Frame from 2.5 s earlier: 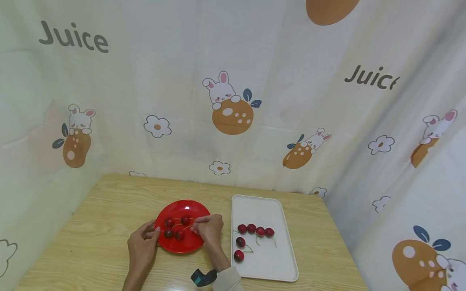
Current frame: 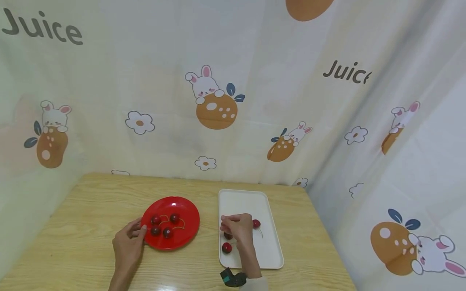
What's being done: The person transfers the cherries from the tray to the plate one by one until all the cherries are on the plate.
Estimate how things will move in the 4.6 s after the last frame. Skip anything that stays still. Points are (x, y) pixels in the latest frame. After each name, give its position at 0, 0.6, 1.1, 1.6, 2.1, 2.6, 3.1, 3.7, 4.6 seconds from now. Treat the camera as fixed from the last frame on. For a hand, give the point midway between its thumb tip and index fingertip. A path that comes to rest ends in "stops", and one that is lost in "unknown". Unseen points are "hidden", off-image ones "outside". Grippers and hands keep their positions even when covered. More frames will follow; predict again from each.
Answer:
right hand: (230, 216) (250, 221) (253, 231) (248, 237) (245, 240) (245, 237) (247, 234) stops

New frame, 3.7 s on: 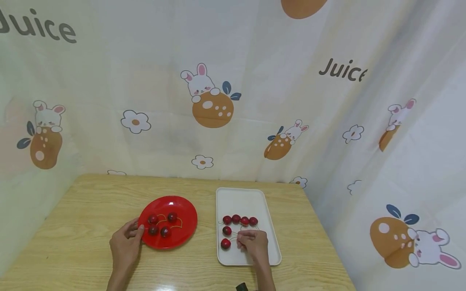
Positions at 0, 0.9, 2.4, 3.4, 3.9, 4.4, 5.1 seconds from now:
pair of red cherries: (226, 238) (228, 241) (229, 236) (229, 234) (226, 233) (225, 232) (215, 230)
right hand: (246, 232) (246, 232) (248, 231) (248, 230) (246, 230) (244, 229) (235, 226)

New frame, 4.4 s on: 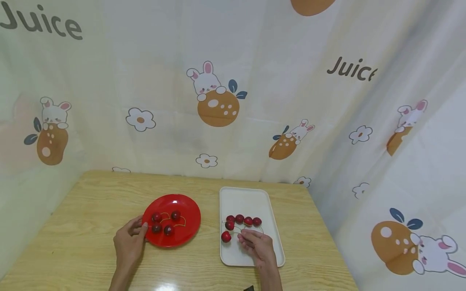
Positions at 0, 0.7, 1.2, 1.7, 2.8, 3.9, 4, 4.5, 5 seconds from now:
pair of red cherries: (229, 231) (219, 229) (209, 228) (208, 227) (190, 224) (186, 223) stops
right hand: (248, 229) (239, 226) (230, 223) (228, 222) (212, 217) (207, 216) stops

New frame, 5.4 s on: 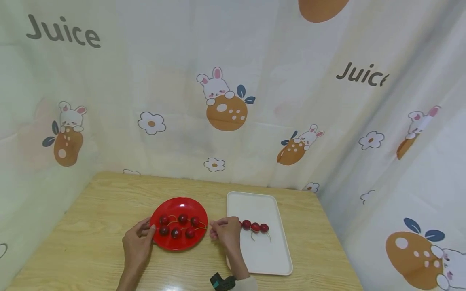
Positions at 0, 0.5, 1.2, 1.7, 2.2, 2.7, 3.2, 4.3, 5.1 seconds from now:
right hand: (220, 221) (233, 220) (259, 222) (278, 223) (282, 228) (279, 233) (278, 235) (279, 233) (283, 228)

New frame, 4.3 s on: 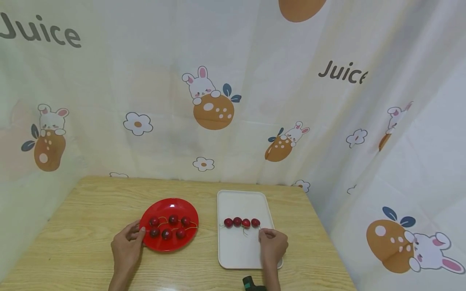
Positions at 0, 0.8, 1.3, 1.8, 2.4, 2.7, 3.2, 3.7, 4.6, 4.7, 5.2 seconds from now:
single red cherry: (256, 223) (260, 221) (257, 218) (250, 216) (243, 215) (239, 214) (232, 213) (225, 214) (214, 214) (213, 214) (209, 212)
right hand: (269, 227) (272, 222) (270, 220) (265, 218) (258, 217) (254, 216) (248, 215) (242, 215) (231, 214) (230, 213) (227, 210)

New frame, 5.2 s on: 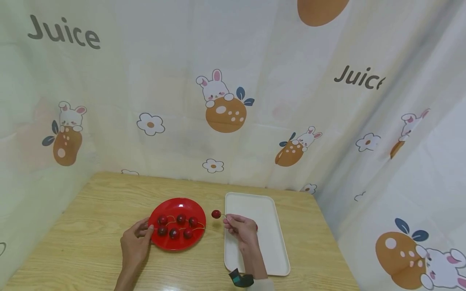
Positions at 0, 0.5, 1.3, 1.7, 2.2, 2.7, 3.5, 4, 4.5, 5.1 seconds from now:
single red cherry: (216, 214) (209, 214) (202, 213) (199, 213) (196, 213) (196, 214) stops
right hand: (234, 213) (228, 213) (221, 213) (218, 212) (215, 210) (214, 210) (213, 214) (213, 214) (214, 214) (223, 210)

